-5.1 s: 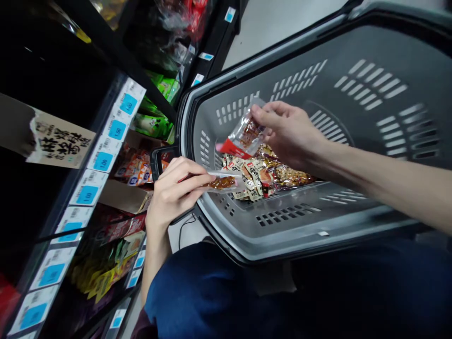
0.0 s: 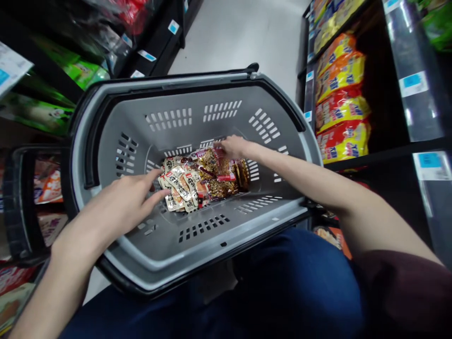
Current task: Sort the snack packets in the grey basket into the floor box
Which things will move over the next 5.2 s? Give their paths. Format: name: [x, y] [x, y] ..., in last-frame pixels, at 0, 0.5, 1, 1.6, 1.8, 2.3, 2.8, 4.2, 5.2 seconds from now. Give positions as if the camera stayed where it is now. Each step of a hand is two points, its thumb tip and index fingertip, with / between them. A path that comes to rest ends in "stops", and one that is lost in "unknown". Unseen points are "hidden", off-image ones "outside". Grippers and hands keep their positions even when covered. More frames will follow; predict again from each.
red and clear snack packet: [225, 166] [218, 160] [185, 181] [141, 167] [112, 147] [115, 147] [122, 152] [103, 152] [115, 157]
red and clear snack packet: hidden hidden hidden hidden hidden hidden [173, 167] [170, 142] [195, 145]
left hand: [169, 188]/[161, 176] [169, 189]/[165, 172] [173, 188]/[173, 181] [122, 151]/[158, 153] [139, 162]/[139, 149] [133, 171]/[143, 156] [153, 172]/[151, 160] [142, 172]/[122, 146] [144, 175]/[124, 139]
right hand: [221, 157]/[216, 148] [222, 160]/[215, 146] [192, 150]/[196, 141] [184, 212]/[186, 218] [188, 188]/[184, 193] [192, 162]/[189, 164] [191, 169]/[194, 175] [176, 164]/[188, 159] [195, 155]/[165, 176]

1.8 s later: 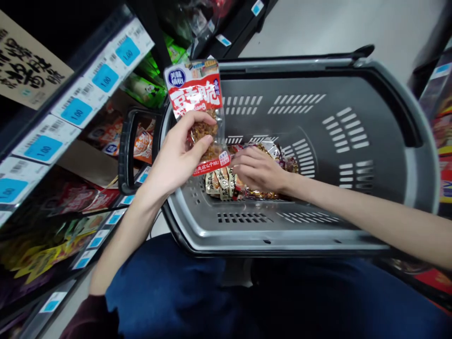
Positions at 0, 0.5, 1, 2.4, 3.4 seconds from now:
red and clear snack packet: [199, 117] [199, 118] [200, 124] [196, 119] [200, 127]
red and clear snack packet: hidden hidden [237, 150] [242, 124] [278, 130]
left hand: [215, 136]/[213, 125] [205, 144]/[213, 133] [221, 149]/[216, 138] [216, 146]/[206, 118] [213, 150]/[206, 113]
right hand: [237, 175]/[231, 178] [241, 151]/[237, 152] [256, 155]/[256, 162] [243, 147]/[251, 145] [271, 142]/[235, 155]

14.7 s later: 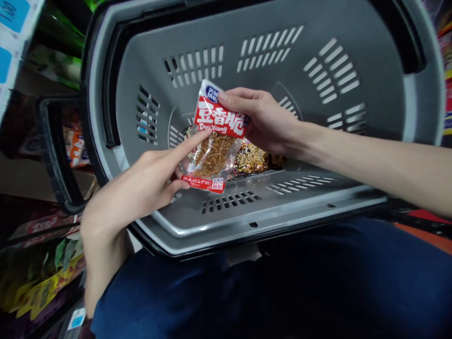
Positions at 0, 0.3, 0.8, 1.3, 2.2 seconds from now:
left hand: [186, 177]/[209, 131] [186, 182]/[201, 125] stops
right hand: [215, 92]/[218, 103] [213, 92]/[219, 104] [214, 95]/[219, 105] [215, 93]/[217, 106] [222, 68]/[219, 96]

